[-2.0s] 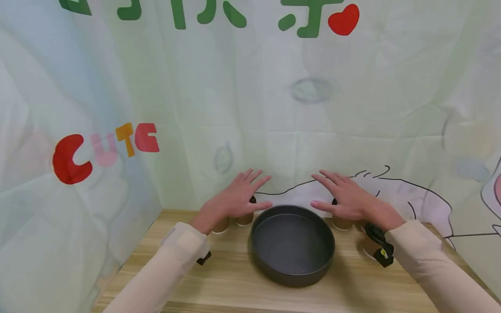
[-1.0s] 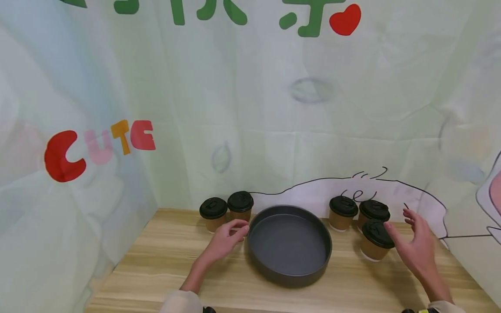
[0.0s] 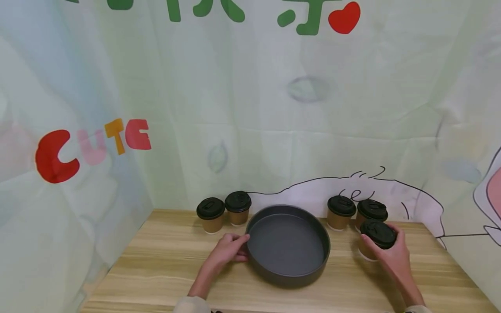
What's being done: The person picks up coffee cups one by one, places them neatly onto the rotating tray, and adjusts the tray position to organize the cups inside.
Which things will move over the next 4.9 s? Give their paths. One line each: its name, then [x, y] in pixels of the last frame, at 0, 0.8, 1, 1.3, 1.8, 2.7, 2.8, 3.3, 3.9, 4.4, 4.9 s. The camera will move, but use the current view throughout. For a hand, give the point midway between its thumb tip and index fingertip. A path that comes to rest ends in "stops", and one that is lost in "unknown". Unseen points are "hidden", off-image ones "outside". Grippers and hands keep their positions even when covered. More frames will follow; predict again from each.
brown coffee cup with black lid: [375, 240] [374, 242] [374, 242] [367, 237] [331, 222] [268, 242] stops
right hand: [365, 228] [364, 228] [363, 229] [356, 224] [321, 210] [254, 232] [254, 233] [253, 237] [275, 224] [318, 232] [314, 242]

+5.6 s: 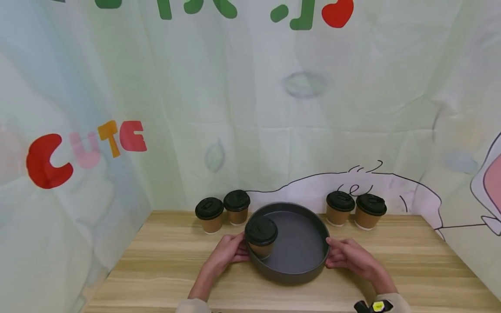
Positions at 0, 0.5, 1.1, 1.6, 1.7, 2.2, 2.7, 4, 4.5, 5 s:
brown coffee cup with black lid: [261, 237] [260, 233] [260, 226] stops
right hand: [315, 244] [314, 240] [314, 243] [315, 240] [318, 238] [366, 217] [365, 202] [357, 206] [356, 209] [359, 198]

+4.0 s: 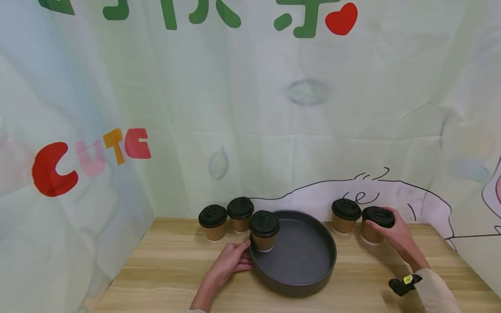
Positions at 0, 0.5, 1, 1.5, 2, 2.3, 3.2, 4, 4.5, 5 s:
brown coffee cup with black lid: [376, 225] [377, 227] [379, 218] [355, 201] [298, 235] [283, 248] [277, 254] [277, 255] [277, 255] [273, 252]
right hand: [364, 213] [362, 216] [366, 206] [342, 192] [284, 224] [267, 237] [258, 247] [286, 227] [321, 235] [319, 247]

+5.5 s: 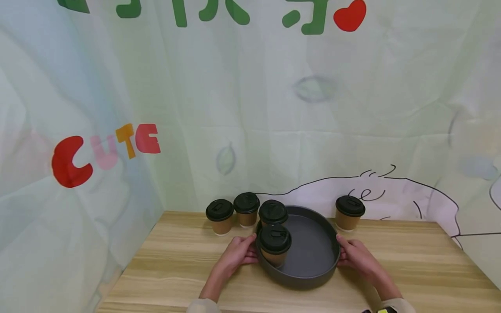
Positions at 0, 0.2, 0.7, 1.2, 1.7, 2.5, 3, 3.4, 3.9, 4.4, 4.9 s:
brown coffee cup with black lid: [273, 218] [275, 216] [280, 213] [284, 212] [287, 211] [292, 211] stops
brown coffee cup with black lid: [275, 245] [272, 242] [270, 237] [269, 233] [269, 229] [269, 225] stops
brown coffee cup with black lid: [349, 213] [349, 213] [349, 213] [349, 213] [349, 213] [349, 213] [349, 213] [345, 213] [344, 216] [335, 209] [294, 240]
right hand: [322, 243] [324, 246] [324, 247] [323, 243] [323, 242] [328, 237] [350, 204] [335, 202] [333, 204] [324, 200] [280, 229]

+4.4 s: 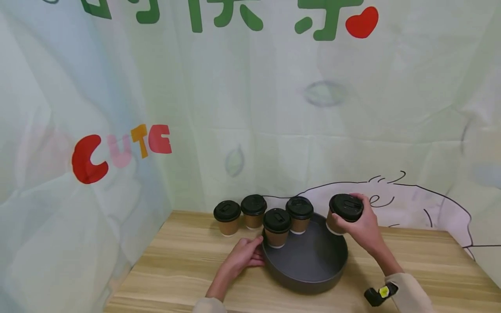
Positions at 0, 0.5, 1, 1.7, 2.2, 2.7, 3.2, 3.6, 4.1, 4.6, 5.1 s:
brown coffee cup with black lid: [299, 215] [299, 215] [299, 215] [299, 215] [300, 214] [305, 215] [310, 216] [315, 218] [317, 219] stops
brown coffee cup with black lid: [276, 228] [276, 228] [276, 228] [276, 228] [277, 225] [279, 222] [283, 219] [287, 217] [289, 217] stops
brown coffee cup with black lid: [343, 214] [301, 243] [287, 251] [287, 252] [286, 250] [281, 246] [278, 242] [277, 239] [276, 236] [276, 234] [277, 232]
left hand: [255, 241] [255, 242] [255, 241] [254, 241] [255, 240] [255, 238] [256, 238] [255, 239] [255, 239] [255, 240] [237, 220]
right hand: [332, 204] [287, 232] [271, 242] [327, 223] [327, 239] [329, 241] [330, 241] [330, 245] [329, 241] stops

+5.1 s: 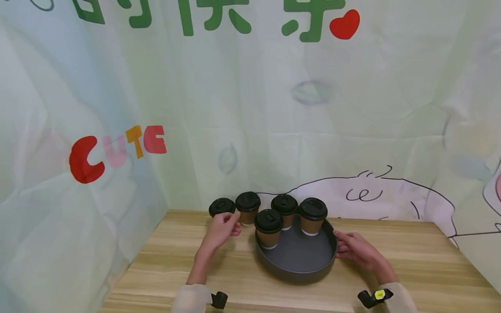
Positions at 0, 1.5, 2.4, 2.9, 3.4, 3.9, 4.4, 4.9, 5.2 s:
brown coffee cup with black lid: [222, 215] [219, 214] [271, 233] [279, 242] [283, 248] stops
left hand: [232, 216] [213, 202] [266, 220] [275, 229] [280, 235] [281, 238] [280, 236] [238, 214] [243, 231]

